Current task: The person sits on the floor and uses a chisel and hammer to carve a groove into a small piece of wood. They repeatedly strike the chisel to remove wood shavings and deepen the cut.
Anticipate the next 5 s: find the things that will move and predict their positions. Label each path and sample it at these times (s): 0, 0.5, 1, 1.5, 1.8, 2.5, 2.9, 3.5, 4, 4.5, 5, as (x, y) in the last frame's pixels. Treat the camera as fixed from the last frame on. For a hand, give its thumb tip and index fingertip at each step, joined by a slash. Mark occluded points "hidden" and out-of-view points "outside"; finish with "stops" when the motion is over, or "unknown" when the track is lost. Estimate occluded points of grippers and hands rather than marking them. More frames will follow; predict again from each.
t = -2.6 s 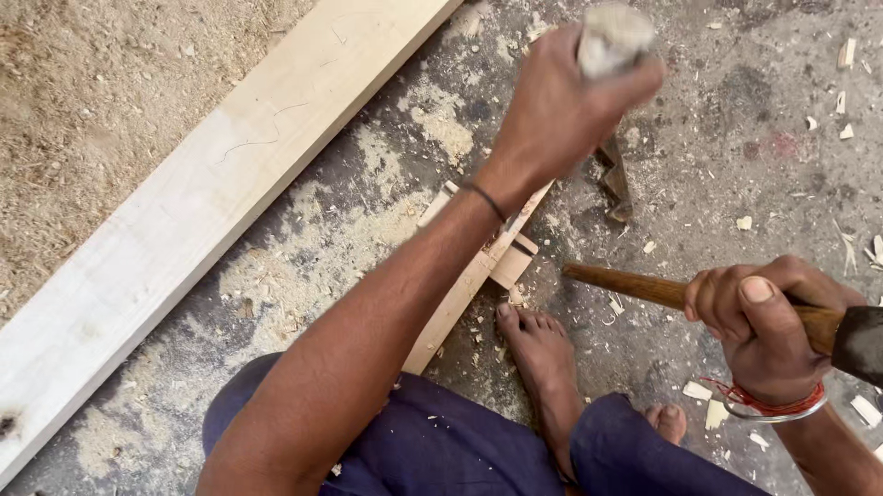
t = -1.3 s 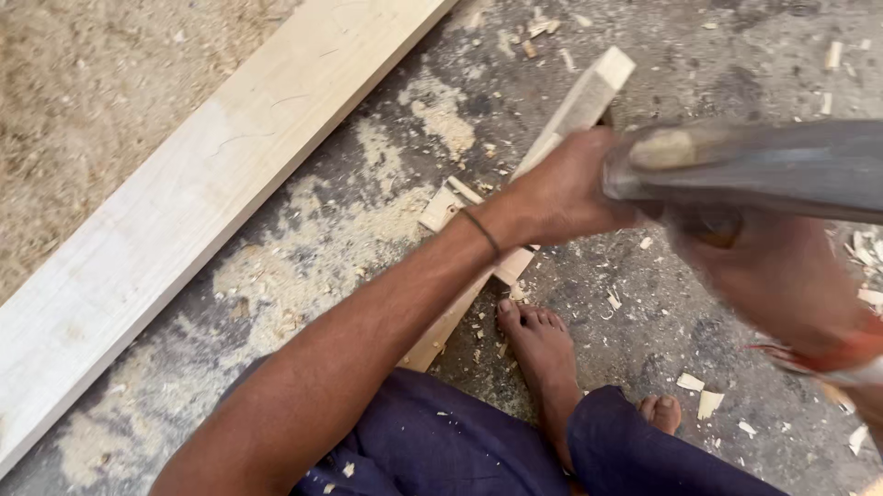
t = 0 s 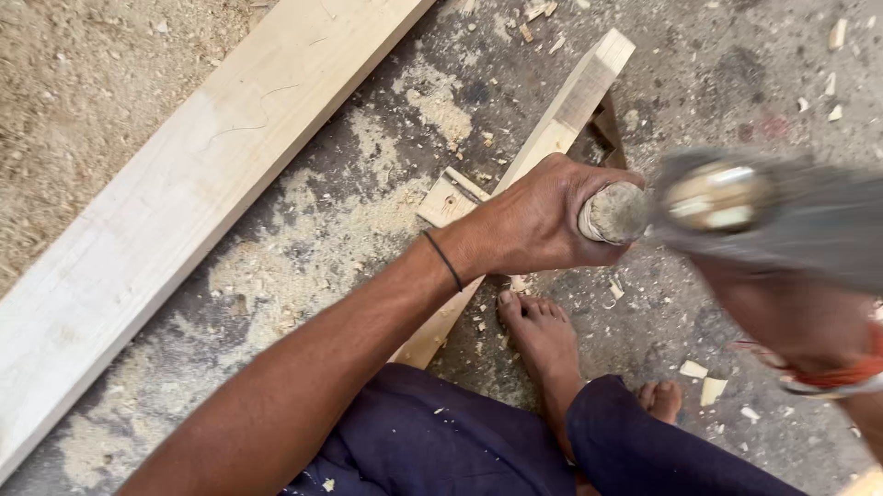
wooden-handled chisel: (613, 214) (605, 215) (629, 86) (655, 15) (631, 55) (609, 120) (603, 126) (619, 76) (596, 63) (582, 54) (601, 100)
adze-style hammer with wooden handle: (752, 227) (736, 198) (745, 264) (752, 263) (715, 257) (815, 99) (776, 166) (749, 231) (766, 248) (774, 265) (763, 256)
left hand: (631, 265)/(655, 200) (623, 263)/(635, 226) (651, 92)/(638, 93) (689, 78)/(667, 53) (677, 91)/(660, 57) (646, 156)/(632, 101) (641, 152)/(624, 96) (640, 108)/(624, 110) (635, 70)/(613, 83) (635, 66)/(605, 63) (637, 118)/(616, 116)
right hand: (517, 315)/(517, 299) (635, 233)/(641, 233) (737, 227)/(736, 255) (744, 238)/(738, 267) (757, 247)/(751, 283) (531, 297)/(537, 300) (504, 285)/(515, 296) (756, 204)/(758, 246) (744, 217)/(738, 258) (742, 228)/(733, 263) (737, 217)/(733, 261)

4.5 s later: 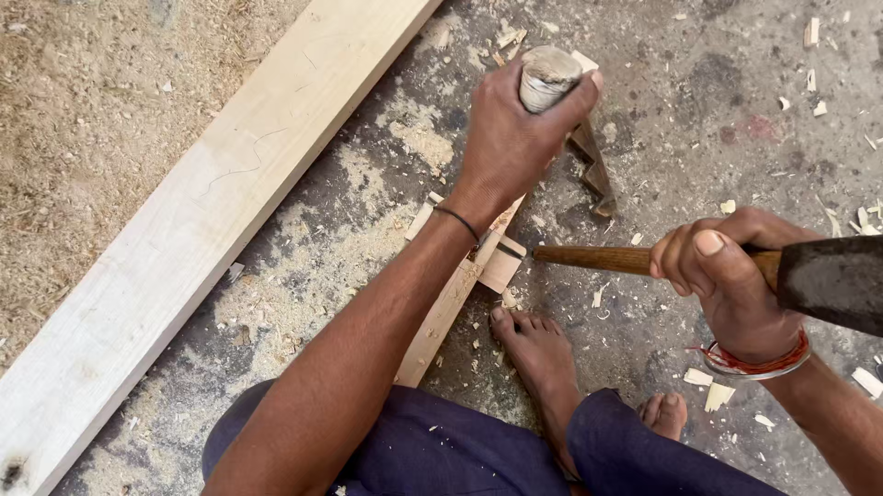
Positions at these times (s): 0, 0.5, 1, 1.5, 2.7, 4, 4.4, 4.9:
wooden-handled chisel: (546, 80) (576, 118) (461, 221) (396, 295) (464, 195) (589, 191) (594, 206) (593, 211)
adze-style hammer with wooden handle: (745, 269) (733, 260) (746, 268) (741, 251) (743, 257) (752, 280) (797, 295) (783, 266)
left hand: (595, 87)/(572, 85) (611, 132)/(594, 131) (511, 235)/(480, 203) (467, 274)/(442, 282) (506, 206)/(472, 204) (597, 241)/(604, 172) (598, 249)/(611, 189) (619, 249)/(612, 213)
right hand: (710, 234)/(706, 269) (703, 224)/(707, 267) (700, 235)/(698, 271) (676, 219)/(681, 254) (682, 230)/(686, 265) (513, 315)/(524, 312) (514, 311)/(526, 307) (502, 307)/(515, 303)

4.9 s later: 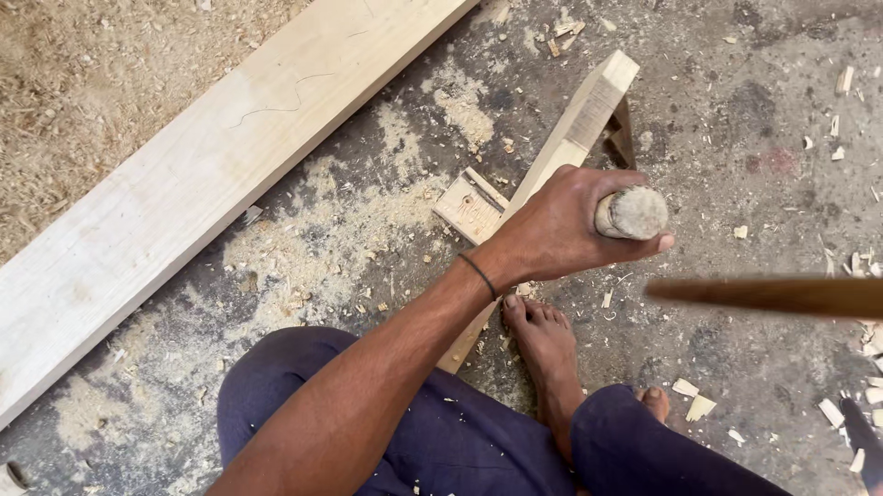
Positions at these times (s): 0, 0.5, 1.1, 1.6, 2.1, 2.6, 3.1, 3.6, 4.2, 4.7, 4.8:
wooden-handled chisel: (631, 214) (627, 122) (617, 188) (630, 213) (636, 208) (596, 279) (619, 194) (633, 229) (609, 213) (590, 264) (588, 267)
adze-style hammer with wooden handle: (786, 295) (755, 301) (757, 317) (793, 331) (826, 240) (775, 300) (762, 319) (768, 298) (816, 366) (741, 238) (795, 267)
left hand: (653, 253)/(648, 219) (665, 154)/(643, 144) (649, 218)/(643, 184) (650, 251)/(656, 196) (658, 246)/(657, 208) (614, 297)/(625, 257) (639, 236)/(645, 191) (645, 273)/(667, 219) (634, 253)/(637, 212) (615, 281)/(619, 246) (621, 281)/(623, 253)
right hand: (510, 297)/(518, 296) (706, 270)/(705, 296) (574, 289)/(571, 282) (510, 310)/(514, 304) (508, 304)/(512, 295) (699, 274)/(697, 301) (704, 280)/(701, 316) (523, 286)/(523, 280) (519, 308)/(525, 300) (674, 273)/(677, 277) (700, 286)/(705, 314)

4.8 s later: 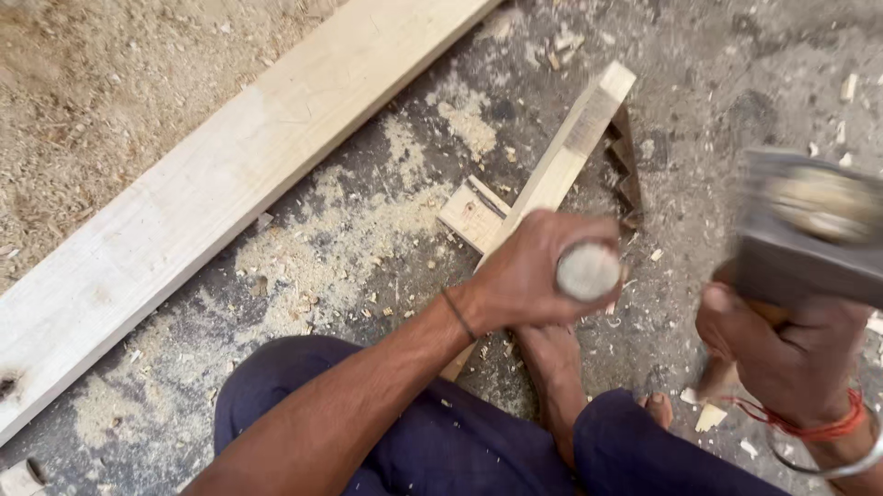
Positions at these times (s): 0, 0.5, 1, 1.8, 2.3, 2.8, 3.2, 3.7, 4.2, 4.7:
wooden-handled chisel: (588, 271) (620, 189) (604, 155) (644, 195) (642, 192) (629, 199) (610, 196) (626, 123) (623, 170) (630, 202)
adze-style hammer with wooden handle: (793, 269) (775, 330) (765, 337) (771, 217) (782, 218) (848, 214) (811, 269) (770, 321) (780, 345) (786, 345)
left hand: (621, 284)/(622, 256) (660, 209)/(646, 189) (656, 173)/(633, 161) (682, 222)/(676, 172) (676, 227)/(670, 171) (663, 223)/(649, 196) (664, 218)/(640, 206) (630, 162)/(630, 131) (646, 211)/(644, 151) (655, 245)/(659, 193)
right hand: (700, 289)/(706, 317) (715, 296)/(711, 329) (532, 291)/(534, 295) (525, 320)/(528, 305) (614, 269)/(604, 266) (517, 302)/(525, 304) (711, 288)/(710, 302) (691, 293)/(694, 322) (722, 300)/(721, 335) (532, 313)/(539, 315)

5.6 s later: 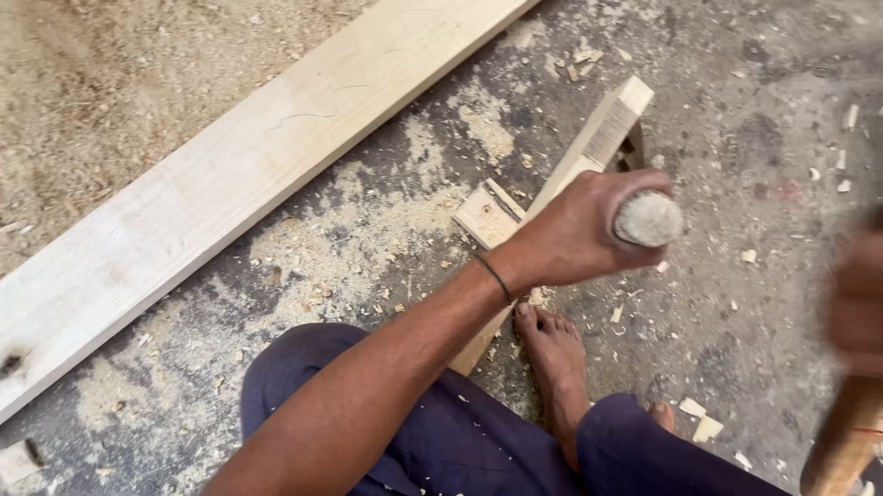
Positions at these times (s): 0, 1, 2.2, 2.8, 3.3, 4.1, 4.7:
wooden-handled chisel: (646, 220) (603, 243) (641, 216) (644, 223) (627, 218) (646, 216) (625, 226)
adze-style hammer with wooden handle: (853, 413) (782, 347) (761, 347) (765, 241) (747, 229) (795, 238) (764, 237)
left hand: (665, 263)/(677, 207) (649, 251)/(649, 218) (674, 237)/(670, 204) (678, 248)/(677, 207) (684, 247)/(681, 209) (679, 249)/(672, 201) (657, 266)/(654, 231)
right hand: (525, 304)/(530, 296) (733, 308)/(722, 336) (521, 312)/(526, 314) (526, 316)/(533, 311) (597, 283)/(580, 272) (631, 297)/(627, 299) (704, 281)/(701, 298)

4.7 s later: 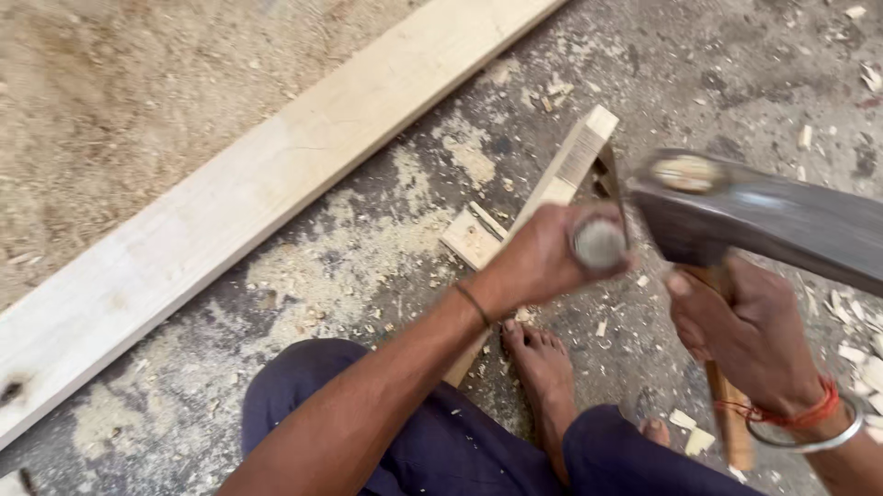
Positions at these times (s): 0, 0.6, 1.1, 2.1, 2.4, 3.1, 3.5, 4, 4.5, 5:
wooden-handled chisel: (597, 242) (613, 159) (584, 212) (598, 229) (605, 221) (611, 232) (575, 282) (585, 181) (554, 214) (562, 225)
adze-style hammer with wooden handle: (724, 248) (758, 338) (769, 350) (810, 342) (827, 307) (832, 344) (721, 252) (764, 345) stops
left hand: (628, 278)/(624, 246) (627, 189)/(629, 161) (618, 247)/(617, 207) (619, 268)/(629, 219) (626, 258)/(630, 206) (627, 271)/(628, 225) (602, 297)/(603, 269) (621, 206)/(614, 190) (601, 227)/(592, 220) (606, 237)/(600, 226)
right hand: (674, 291)/(673, 308) (683, 305)/(686, 338) (715, 316)/(716, 352) (516, 320)/(531, 322) (518, 311)/(526, 314) (520, 326)/(526, 328) (667, 294)/(681, 306) (707, 306)/(707, 335) stops

